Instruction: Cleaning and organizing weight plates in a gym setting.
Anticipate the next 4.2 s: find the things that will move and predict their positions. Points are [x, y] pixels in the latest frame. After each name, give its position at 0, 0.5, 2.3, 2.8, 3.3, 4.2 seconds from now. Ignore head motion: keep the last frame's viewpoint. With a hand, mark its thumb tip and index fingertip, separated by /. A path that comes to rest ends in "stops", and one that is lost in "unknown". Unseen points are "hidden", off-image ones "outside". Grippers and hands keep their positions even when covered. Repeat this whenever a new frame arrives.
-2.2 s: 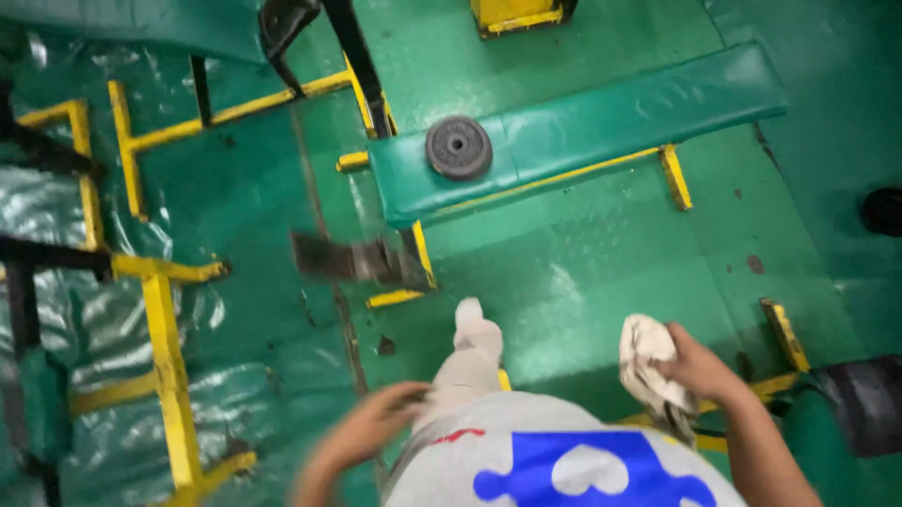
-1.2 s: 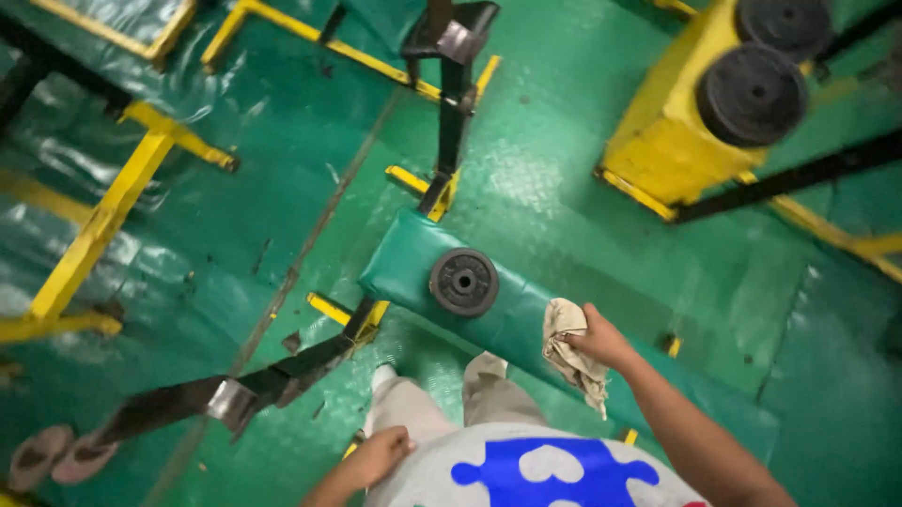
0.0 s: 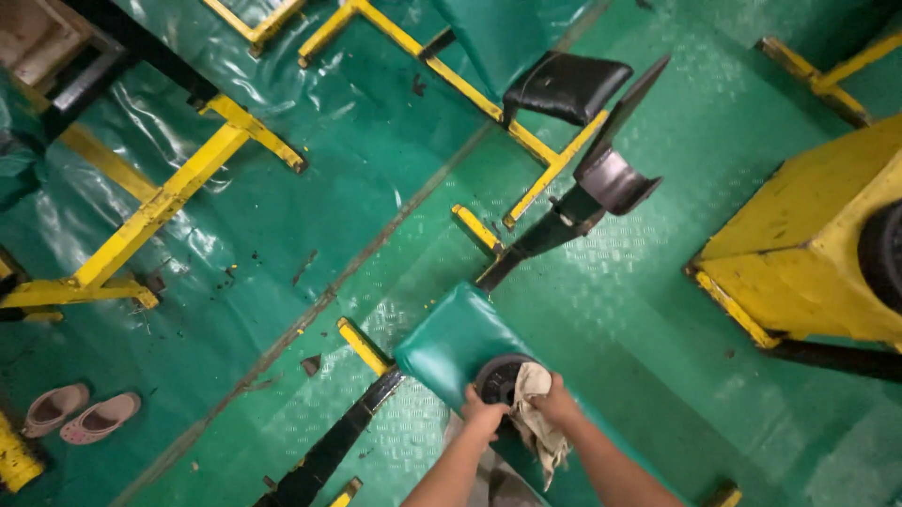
small black weight plate: [506, 386] [524, 401] outside outside outside outside
off-white cleaning cloth: [537, 417] [559, 418] outside outside outside outside
right hand: [526, 396]/[552, 369] [555, 400]/[561, 376] outside outside outside outside

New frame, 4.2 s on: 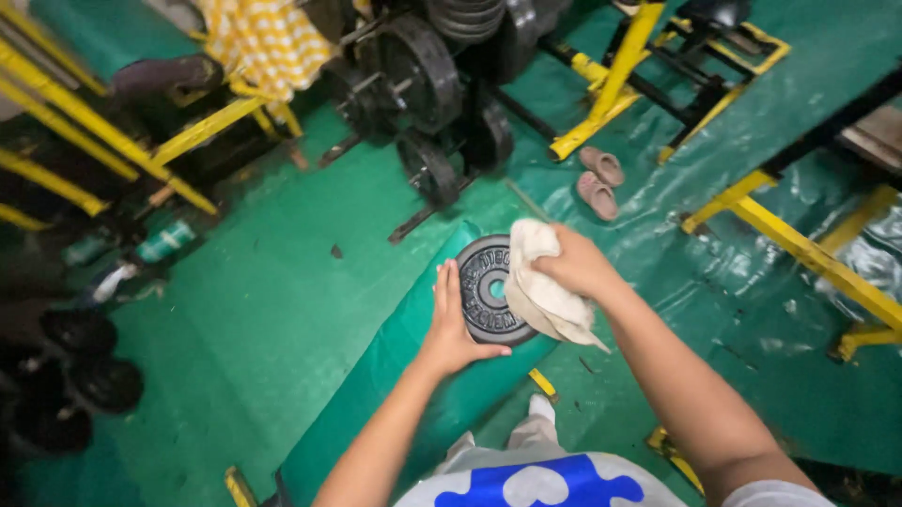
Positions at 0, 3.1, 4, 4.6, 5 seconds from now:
off-white cleaning cloth: [544, 287] [540, 284] [520, 274] [504, 268] [519, 268]
left hand: [509, 355]/[448, 260] [509, 358]/[485, 265] [506, 357]/[474, 263] [495, 356]/[453, 257] [504, 350]/[455, 256]
right hand: [531, 267]/[540, 238] outside [491, 309]/[477, 258] [492, 301]/[488, 259] [495, 293]/[493, 249]

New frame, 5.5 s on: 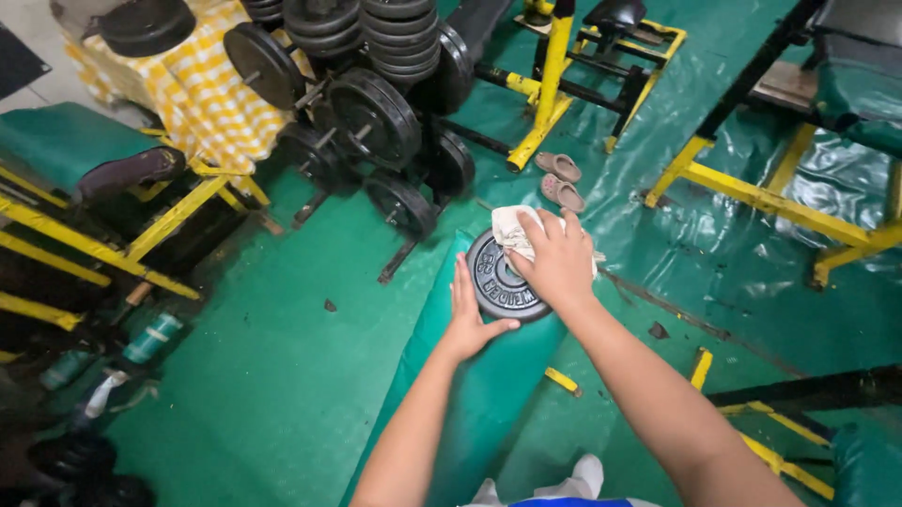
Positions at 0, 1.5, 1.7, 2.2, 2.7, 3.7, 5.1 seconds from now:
off-white cleaning cloth: [524, 235] [556, 293] [552, 243] [556, 317] [552, 239] [560, 249] [568, 278]
right hand: [507, 254]/[520, 213] [510, 310]/[487, 286] [510, 263]/[491, 242] [523, 332]/[501, 295] [530, 263]/[513, 223] [523, 268]/[506, 235] [512, 292]/[495, 261]

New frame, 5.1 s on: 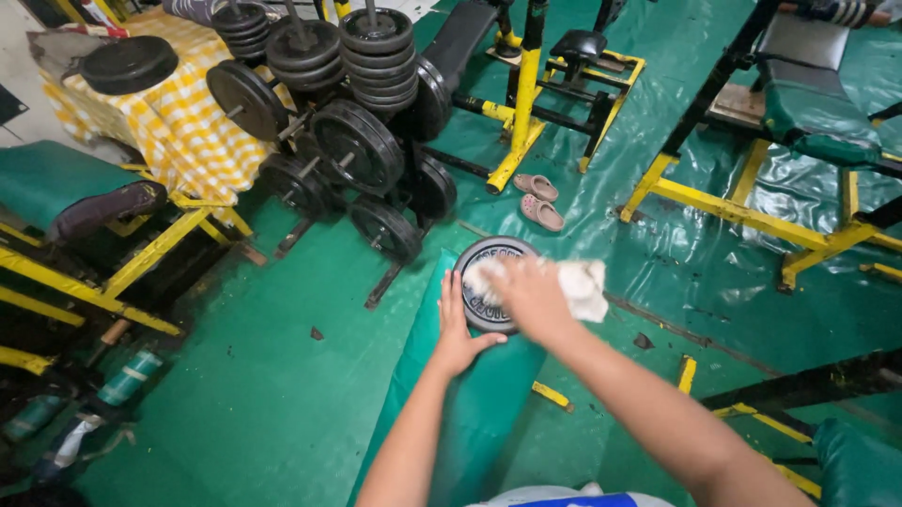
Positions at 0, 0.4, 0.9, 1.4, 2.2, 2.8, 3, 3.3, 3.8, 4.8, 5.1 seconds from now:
small black weight plate: [499, 284] [499, 283] [500, 283] [500, 280] [517, 273] [516, 272] [519, 277] [517, 291] [516, 290] [522, 282] [518, 294]
off-white cleaning cloth: [552, 286] [563, 283] [537, 250] [550, 263] [528, 245] [534, 289] [530, 296] [527, 318] [538, 319] [567, 301] [567, 277]
left hand: [506, 339]/[454, 270] [509, 339]/[453, 269] [506, 340]/[454, 269] [507, 338]/[450, 270] [525, 300]/[446, 236] [449, 282]/[451, 250] [446, 280]/[452, 251] [467, 286]/[452, 255] [477, 299]/[469, 259] [513, 345]/[465, 257] [514, 351]/[466, 260]
right hand: [500, 301]/[482, 272] [529, 295]/[509, 260] [531, 271]/[518, 235] [522, 273]/[545, 235] [529, 250]/[547, 205] [527, 305]/[504, 282] [523, 313]/[496, 290] [510, 341]/[480, 326] [518, 350]/[487, 337] [507, 334]/[488, 284] [511, 296]/[489, 268]

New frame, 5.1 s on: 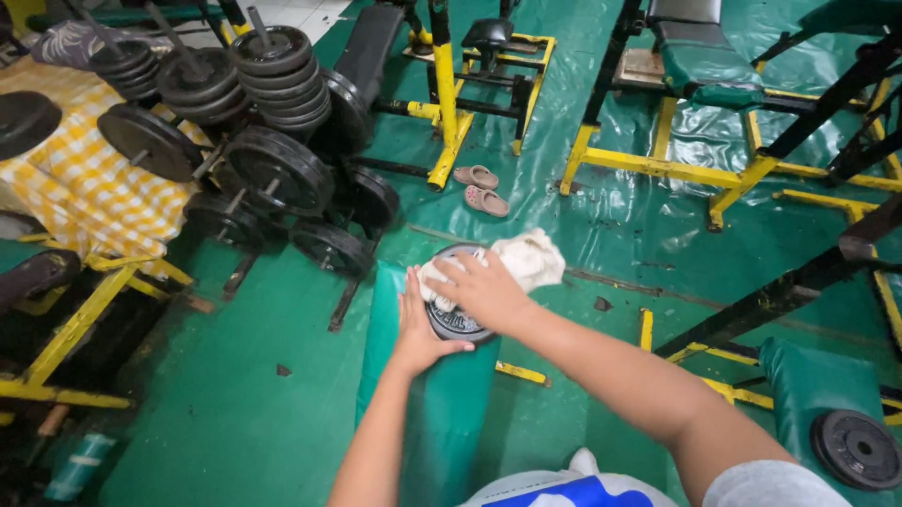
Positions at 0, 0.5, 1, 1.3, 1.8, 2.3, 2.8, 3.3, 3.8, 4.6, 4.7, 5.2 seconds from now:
small black weight plate: [464, 293] [463, 292] [464, 297] [466, 291] [465, 291] [465, 289] [465, 292] [465, 298] [459, 298] [467, 317] [469, 319] [399, 339]
off-white cleaning cloth: [505, 268] [528, 296] [514, 274] [512, 276] [512, 279] [525, 290] [505, 287] [507, 277] [502, 273] [507, 287] [509, 288] [454, 248]
left hand: [472, 350]/[406, 271] [472, 349]/[410, 267] [474, 350]/[413, 270] [473, 350]/[414, 268] [475, 349]/[415, 268] [474, 345]/[413, 265] [474, 351]/[412, 269] [488, 350]/[414, 287] [483, 340]/[402, 315] [435, 299]/[433, 309] [433, 299]/[428, 297] [351, 340]/[362, 327]
right hand: [456, 298]/[429, 275] [493, 323]/[468, 278] [469, 295]/[443, 258] [468, 311]/[444, 267] [466, 313]/[445, 269] [489, 324]/[457, 282] [501, 317]/[481, 262] [486, 285]/[508, 240] [482, 282]/[505, 249] [494, 289]/[519, 258] [494, 291]/[522, 263] [440, 277]/[485, 219]

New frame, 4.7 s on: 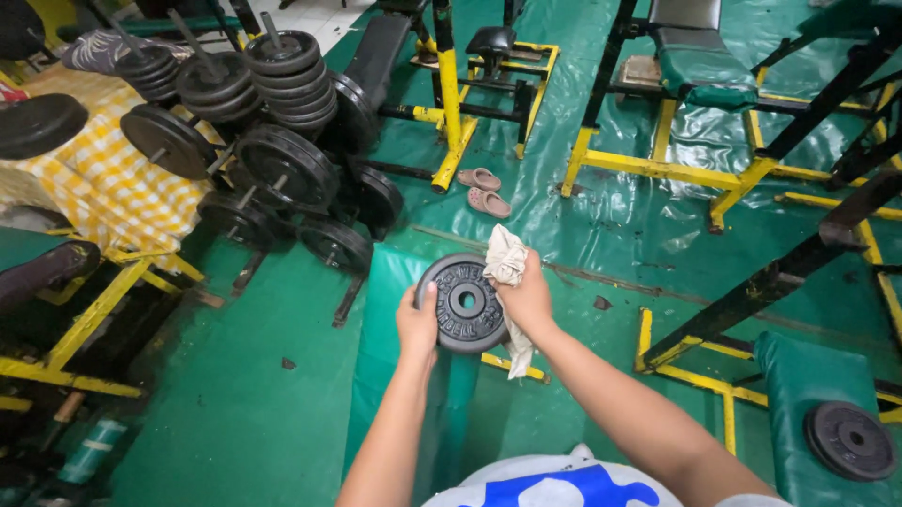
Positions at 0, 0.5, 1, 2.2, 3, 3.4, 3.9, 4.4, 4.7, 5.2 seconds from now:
small black weight plate: [467, 303] [400, 321] [415, 339] [666, 303] [532, 222] [461, 202] [404, 221] [262, 216] [226, 237] [169, 193]
off-white cleaning cloth: [507, 279] [454, 237] [444, 272] [424, 302] [424, 302] [424, 302] hidden hidden hidden hidden
left hand: [432, 284]/[428, 283] [354, 320]/[366, 309] [358, 332]/[372, 317] [636, 275]/[635, 277] [510, 219]/[511, 226] [435, 206]/[432, 214] [378, 240]/[385, 249] [243, 235]/[253, 239] [204, 259]/[202, 266] [146, 200]/[152, 204]
right hand: [490, 276]/[517, 250] [438, 257]/[480, 204] [455, 294]/[474, 242] [704, 290]/[698, 278] [545, 195]/[544, 189] [463, 178]/[453, 176] [399, 188]/[399, 199] [273, 173]/[263, 184] [215, 188]/[204, 185] [176, 173]/[172, 160]

